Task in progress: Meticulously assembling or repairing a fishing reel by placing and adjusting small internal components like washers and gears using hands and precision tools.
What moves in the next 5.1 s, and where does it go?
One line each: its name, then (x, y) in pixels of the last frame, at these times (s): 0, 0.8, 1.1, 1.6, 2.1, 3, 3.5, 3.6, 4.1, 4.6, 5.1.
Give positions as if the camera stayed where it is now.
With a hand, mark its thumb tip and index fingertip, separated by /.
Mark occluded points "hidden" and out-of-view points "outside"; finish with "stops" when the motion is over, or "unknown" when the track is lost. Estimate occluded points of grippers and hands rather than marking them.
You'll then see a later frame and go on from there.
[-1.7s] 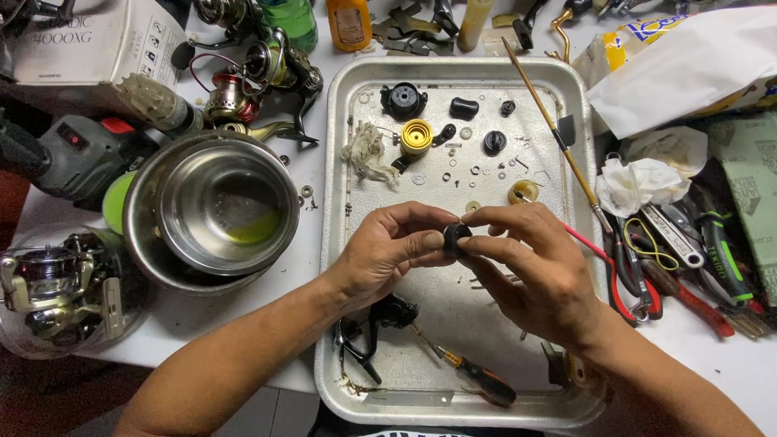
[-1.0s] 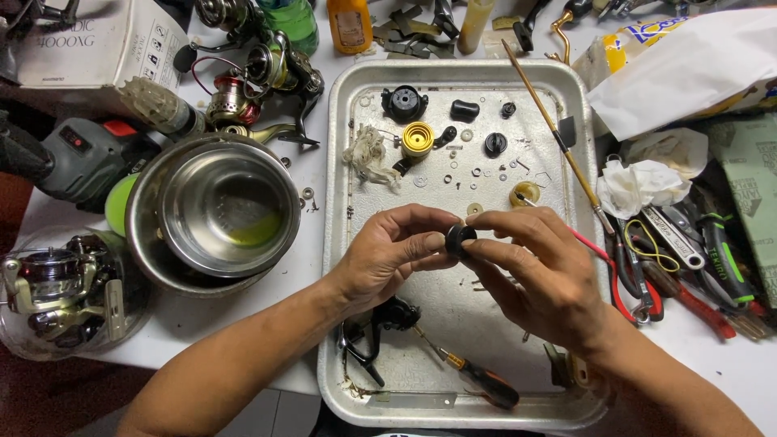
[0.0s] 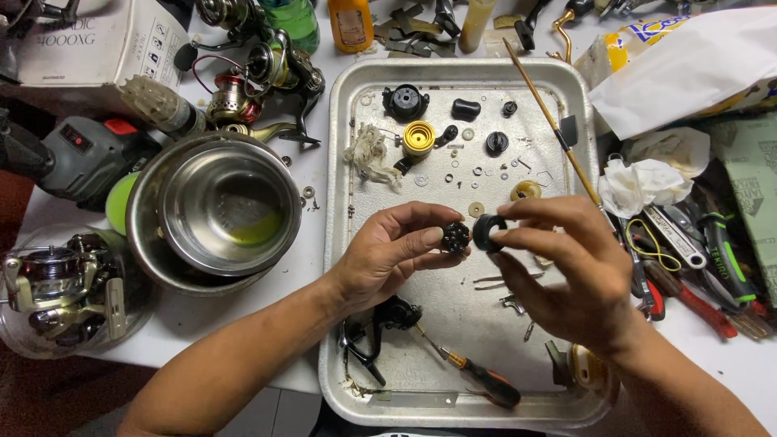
black roller clutch ring: (455, 238) (453, 248) (454, 250) (461, 261) (465, 266) (467, 266) (465, 264) (465, 264) (464, 267) stops
left hand: (439, 235)/(456, 218) (435, 241)/(460, 224) (435, 240)/(459, 219) (443, 252)/(463, 220) (446, 267)/(467, 221) (447, 272)/(468, 222) (446, 265)/(466, 222) (446, 265)/(466, 223) (450, 265)/(471, 234) stops
right hand: (497, 248)/(500, 234) (481, 244)/(489, 228) (490, 263)/(486, 224) (456, 280)/(460, 234) (469, 283)/(458, 239) (455, 280)/(458, 241) (452, 279)/(480, 239) (452, 282)/(482, 264) (449, 286)/(464, 277) (451, 289)/(467, 274) (452, 295)/(472, 274)

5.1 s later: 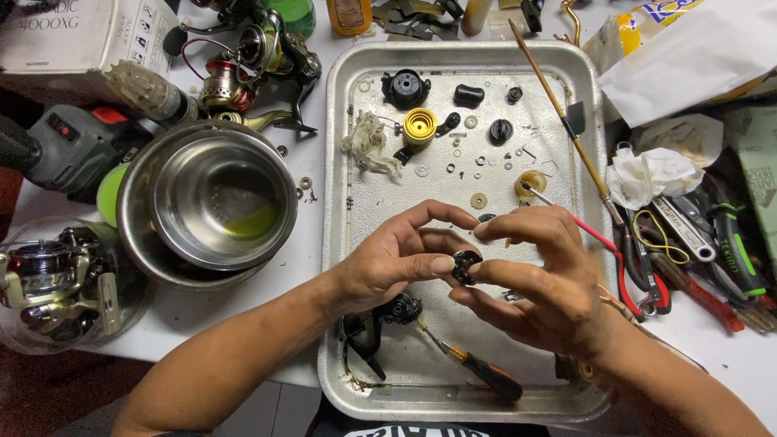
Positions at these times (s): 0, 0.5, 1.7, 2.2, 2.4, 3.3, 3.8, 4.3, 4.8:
black roller clutch ring: (466, 267) (463, 269) (464, 284) (465, 278) (465, 279) (467, 282) (466, 283) (465, 284) (464, 291)
left hand: (448, 264)/(471, 225) (442, 272)/(468, 217) (444, 293)/(472, 216) (443, 282)/(475, 214) (443, 281)/(474, 212) (447, 281)/(478, 217) (445, 282)/(477, 216) (444, 285)/(476, 218) (442, 295)/(476, 214)
right hand: (454, 292)/(476, 270) (457, 295)/(478, 246) (469, 278)/(467, 262) (464, 282)/(477, 278) (464, 291)/(472, 278) (458, 299)/(469, 289) (459, 303)/(470, 283) (456, 308)/(473, 280) (457, 309)/(482, 271)

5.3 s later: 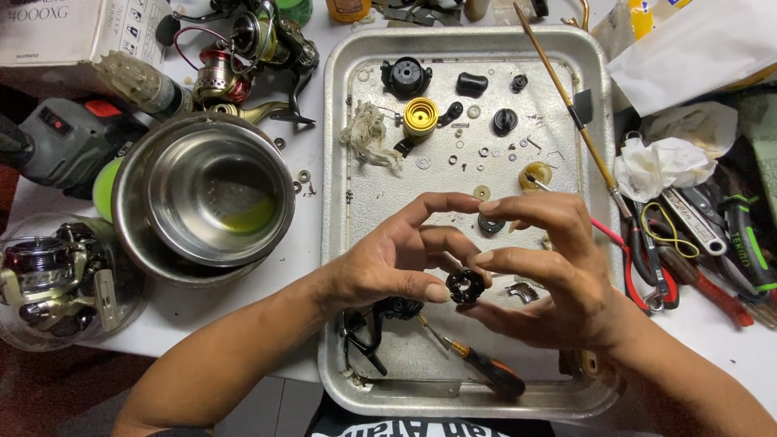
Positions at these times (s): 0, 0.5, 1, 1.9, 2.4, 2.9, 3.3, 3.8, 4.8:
black roller clutch ring: (465, 285) (464, 287) (463, 287) (462, 282) (461, 281) (461, 280) (462, 279) (462, 275) (461, 266)
right hand: (464, 303)/(485, 257) (470, 311)/(494, 279) (468, 310)/(493, 278) (460, 295)/(468, 287) (461, 289)/(467, 282) (464, 298)/(465, 285) (465, 296)/(462, 285) (480, 331)/(471, 277) (477, 326)/(466, 267)

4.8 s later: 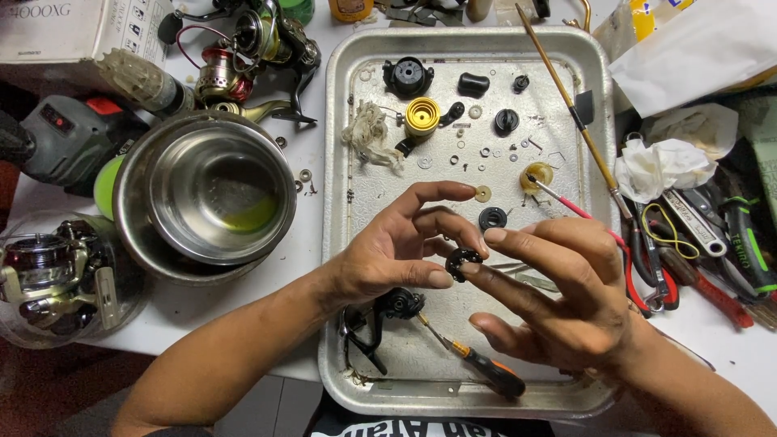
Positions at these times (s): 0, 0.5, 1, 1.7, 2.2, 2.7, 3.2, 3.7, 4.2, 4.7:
black roller clutch ring: (463, 265) (463, 264) (448, 238) (430, 211) (431, 210) (431, 209) (430, 209) (430, 210) (432, 211) (437, 229)
round black clutch cover: (492, 220) (492, 220) (492, 220) (492, 220) (492, 220) (492, 220) (492, 220) (492, 220) (500, 240) (500, 238)
metal tweezers: (512, 267) (512, 267) (512, 267) (512, 267) (504, 273) (512, 238) (521, 226) (506, 220) (515, 224) (524, 226)
left hand: (447, 279)/(474, 195) (443, 274)/(475, 194) (431, 244)/(456, 195) (412, 221)/(431, 182) (413, 218)/(429, 180) (414, 217)/(432, 180) (414, 217)/(430, 173) (414, 218)/(430, 168) (414, 219)/(432, 168) (414, 239)/(440, 180)
right hand: (478, 324)/(467, 266) (519, 285)/(521, 237) (524, 190)/(535, 184) (515, 253)/(524, 239) (509, 280)/(525, 268) (512, 251)/(508, 227) (512, 234)/(523, 206) (517, 231)/(505, 208) (509, 231)/(520, 219) (520, 234)/(531, 217)

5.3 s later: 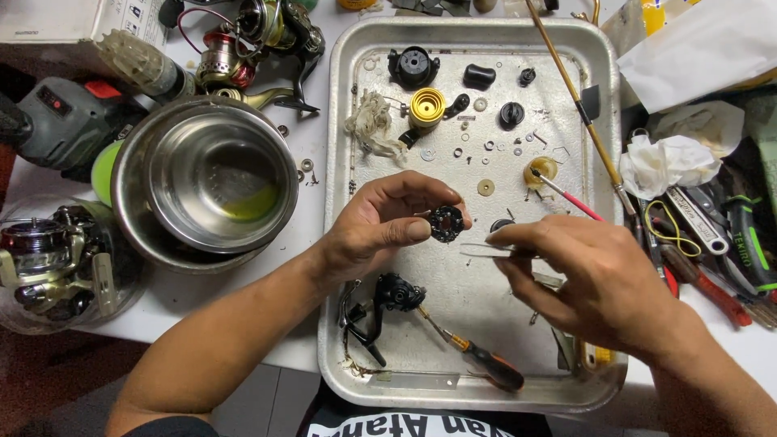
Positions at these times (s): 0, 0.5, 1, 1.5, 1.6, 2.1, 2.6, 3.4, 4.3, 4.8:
black roller clutch ring: (446, 223) (456, 232) (458, 234) (452, 228) (451, 228) (450, 232) (443, 218) (446, 220) (446, 221) (453, 220)
metal tweezers: (500, 251) (481, 263) (484, 265) (520, 223) (517, 216) (512, 216) (507, 217) (510, 217) (490, 223) (503, 221)
left hand: (425, 231)/(453, 199) (441, 245)/(456, 213) (441, 244)/(460, 214) (431, 232)/(451, 206) (431, 232)/(450, 208) (431, 237)/(451, 211) (423, 221)/(443, 197) (424, 224)/(446, 197) (426, 227)/(446, 198) (437, 224)/(453, 199)
right hand: (498, 267)/(493, 247) (477, 273)/(475, 245) (483, 270)/(484, 260) (516, 240)/(520, 230) (513, 229)/(518, 213) (502, 226)/(511, 210) (501, 226)/(506, 214) (501, 228)/(508, 215) (481, 234)/(488, 221) (496, 230)/(497, 216)

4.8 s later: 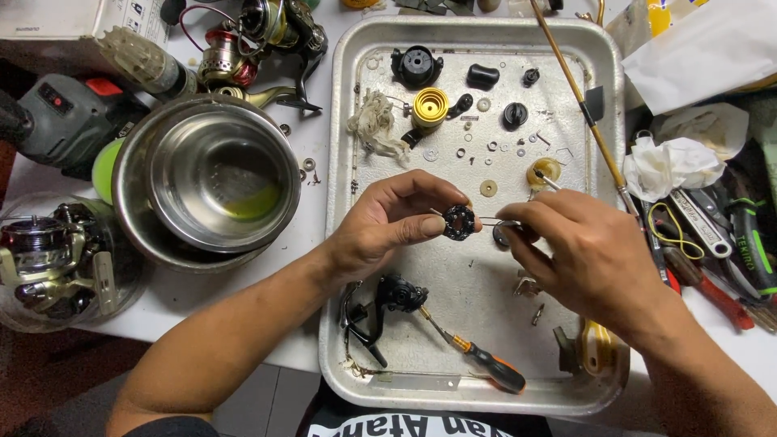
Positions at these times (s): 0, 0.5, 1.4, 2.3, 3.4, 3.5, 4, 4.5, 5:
black roller clutch ring: (458, 222) (460, 222) (456, 222) (457, 219) (454, 219) (453, 219) (452, 220) (460, 236) (463, 240)
metal tweezers: (507, 223) (519, 236) (511, 238) (509, 236) (516, 232) (517, 232) (519, 233) (511, 249) (507, 251)
left hand: (442, 226)/(458, 201) (443, 229)/(461, 202) (437, 228)/(457, 203) (439, 222)/(460, 201) (436, 222)/(454, 200) (435, 222)/(454, 199) (433, 224)/(452, 201) (442, 237)/(467, 214) (445, 242)/(469, 219)
right hand: (501, 232)/(501, 218) (520, 240)/(523, 230) (522, 244)/(523, 231) (514, 243)/(514, 231) (520, 239)/(523, 222) (520, 239)/(523, 222) (525, 239)/(528, 225) (514, 255)/(517, 244) (512, 259)/(512, 246)

